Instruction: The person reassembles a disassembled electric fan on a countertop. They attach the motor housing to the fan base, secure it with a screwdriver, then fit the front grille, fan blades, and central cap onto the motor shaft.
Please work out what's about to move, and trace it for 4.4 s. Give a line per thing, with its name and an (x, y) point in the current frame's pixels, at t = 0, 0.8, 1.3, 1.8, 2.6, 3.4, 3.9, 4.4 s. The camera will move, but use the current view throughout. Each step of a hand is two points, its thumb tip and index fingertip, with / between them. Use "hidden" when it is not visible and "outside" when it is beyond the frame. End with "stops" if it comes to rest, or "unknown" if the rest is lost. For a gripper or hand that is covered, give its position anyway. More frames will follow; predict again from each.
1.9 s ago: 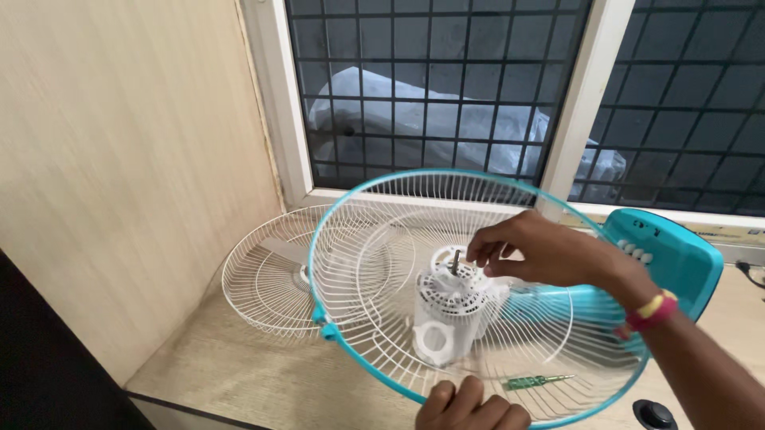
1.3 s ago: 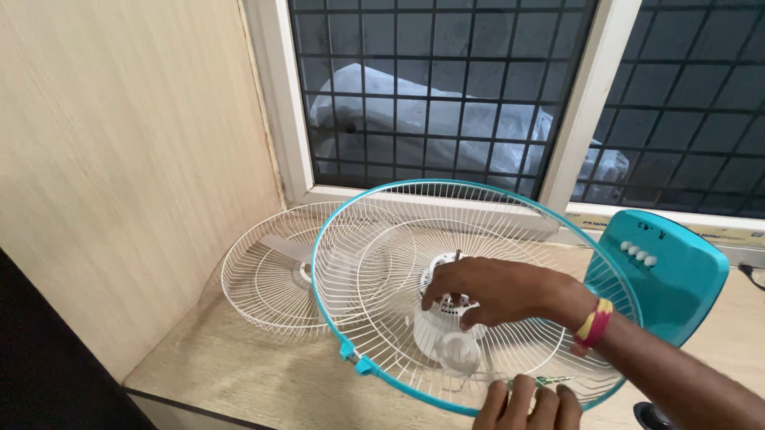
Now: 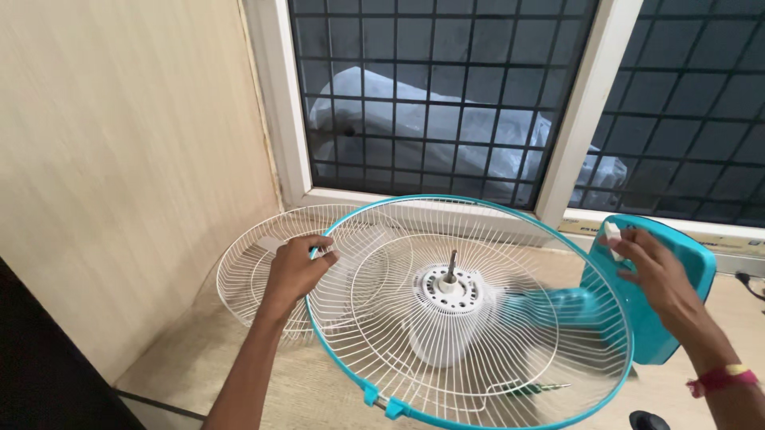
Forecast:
white plastic lock nut: (612, 239) (590, 215) (624, 251) (629, 268) (627, 252) (670, 319) (723, 324) (607, 232)
left hand: (336, 255)/(328, 241) (297, 265)/(305, 264) (320, 317)/(320, 309) (297, 274)/(315, 283) (319, 296)/(313, 269) (265, 320)/(294, 311) (302, 292)/(311, 261) (284, 289)/(301, 291)
right hand: (615, 239)/(612, 234) (604, 206)/(568, 218) (646, 242)/(606, 251) (646, 256)/(610, 263) (650, 243)/(598, 251) (682, 310)/(650, 308) (723, 316)/(706, 309) (624, 224)/(590, 222)

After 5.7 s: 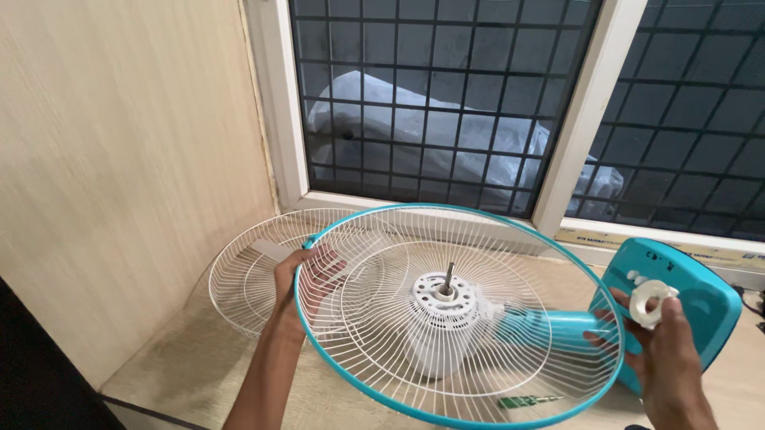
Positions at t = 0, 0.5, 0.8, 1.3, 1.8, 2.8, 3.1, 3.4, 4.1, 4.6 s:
white plastic lock nut: (651, 303) (619, 274) (525, 270) (500, 279) (490, 279) (446, 289) (447, 287) (447, 287) (447, 290) (448, 293)
left hand: (312, 251)/(329, 249) (314, 248)/(336, 238) (310, 249)/(337, 237) (311, 251)/(329, 242) (315, 251)/(331, 243) (428, 333)/(411, 297) (425, 333)/(423, 279) (425, 333)/(423, 278) (431, 319)/(426, 283) (435, 307)/(422, 283)
right hand: (677, 300)/(636, 292) (613, 277)/(622, 282) (530, 276)/(534, 272) (508, 286)/(512, 263) (486, 288)/(487, 270) (453, 304)/(438, 278) (443, 307)/(457, 283) (454, 305)/(466, 272) (460, 292)/(451, 276) (466, 279)/(456, 265)

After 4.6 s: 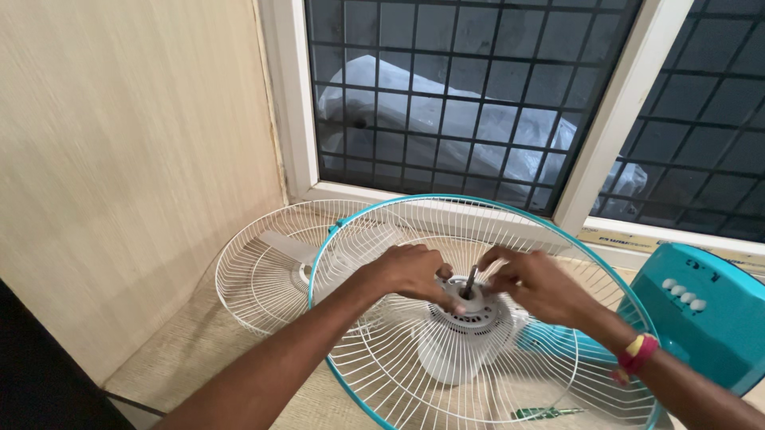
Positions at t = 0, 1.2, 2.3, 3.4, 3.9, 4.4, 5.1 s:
left hand: (451, 309)/(437, 282) (445, 290)/(449, 281) (435, 314)/(436, 287) (439, 301)/(438, 287) (427, 287)/(447, 283) (447, 310)/(445, 279) (445, 302)/(447, 279)
right hand: (487, 281)/(475, 266) (479, 295)/(465, 264) (498, 310)/(467, 275) (511, 296)/(472, 265) (511, 302)/(467, 267) (508, 311)/(469, 274) (501, 308)/(478, 278)

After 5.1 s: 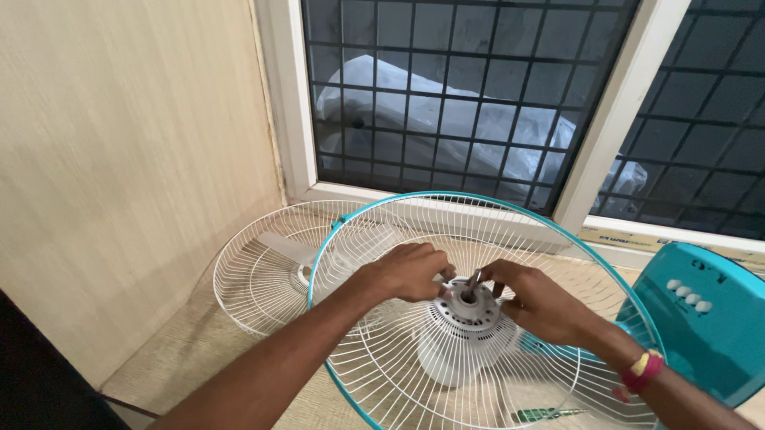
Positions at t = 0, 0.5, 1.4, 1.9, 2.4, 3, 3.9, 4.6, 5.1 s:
left hand: (447, 303)/(448, 280) (452, 329)/(444, 282) (451, 326)/(441, 284) (441, 301)/(449, 283) (453, 318)/(439, 286) (452, 312)/(445, 285) (449, 287)/(440, 282) (442, 293)/(442, 280) (440, 284)/(440, 282)
right hand: (503, 308)/(479, 278) (514, 309)/(485, 300) (510, 309)/(485, 298) (505, 311)/(476, 282) (486, 332)/(483, 287) (487, 330)/(480, 296) (481, 307)/(481, 287) (470, 316)/(458, 282) (467, 321)/(475, 294)

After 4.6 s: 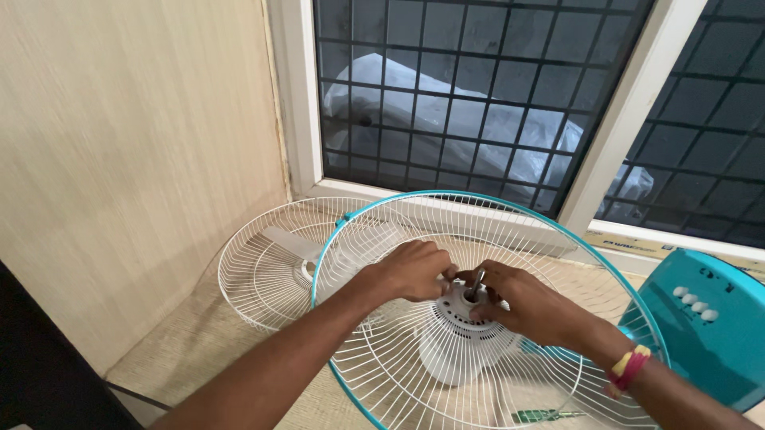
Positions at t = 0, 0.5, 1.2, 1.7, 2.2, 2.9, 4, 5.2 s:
left hand: (446, 293)/(446, 280) (444, 283)/(444, 282) (436, 309)/(438, 285) (440, 337)/(449, 279) (445, 335)/(438, 285) (446, 288)/(456, 271) (447, 285)/(447, 280) (455, 311)/(453, 283)
right hand: (473, 316)/(462, 282) (470, 321)/(478, 294) (456, 322)/(457, 279) (472, 324)/(467, 292) (456, 306)/(475, 288) (463, 302)/(469, 281) (468, 317)/(484, 291) (489, 328)/(479, 290)

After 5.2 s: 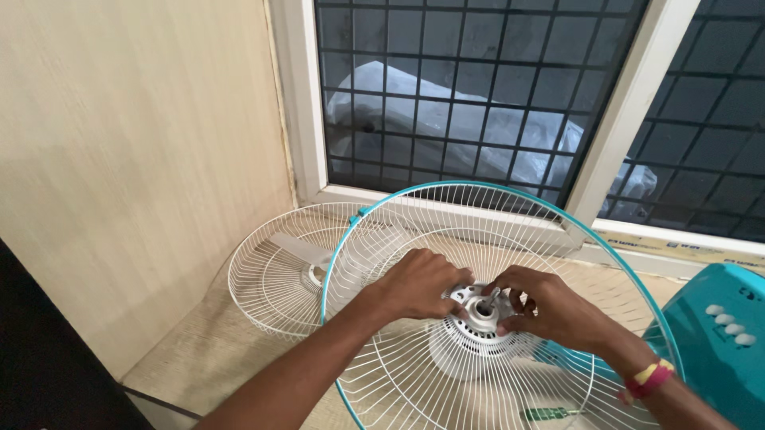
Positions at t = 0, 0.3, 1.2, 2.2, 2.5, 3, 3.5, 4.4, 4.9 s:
teal fan body with white motor: (604, 356) (604, 356) (609, 358) (611, 359) (616, 360) (623, 364) (630, 367) (628, 360) (624, 354)
left hand: (461, 318)/(459, 289) (459, 304)/(460, 289) (470, 297)/(456, 289) (473, 328)/(479, 281) (447, 324)/(482, 286) (449, 345)/(472, 294) (454, 323)/(475, 292) (456, 317)/(481, 297) (455, 329)/(482, 302)
right hand: (496, 335)/(485, 296) (491, 333)/(491, 297) (468, 337)/(492, 315) (491, 382)/(504, 316) (495, 352)/(499, 310) (499, 352)/(498, 315) (497, 355)/(500, 311) (489, 350)/(508, 309) (487, 349)/(509, 309)

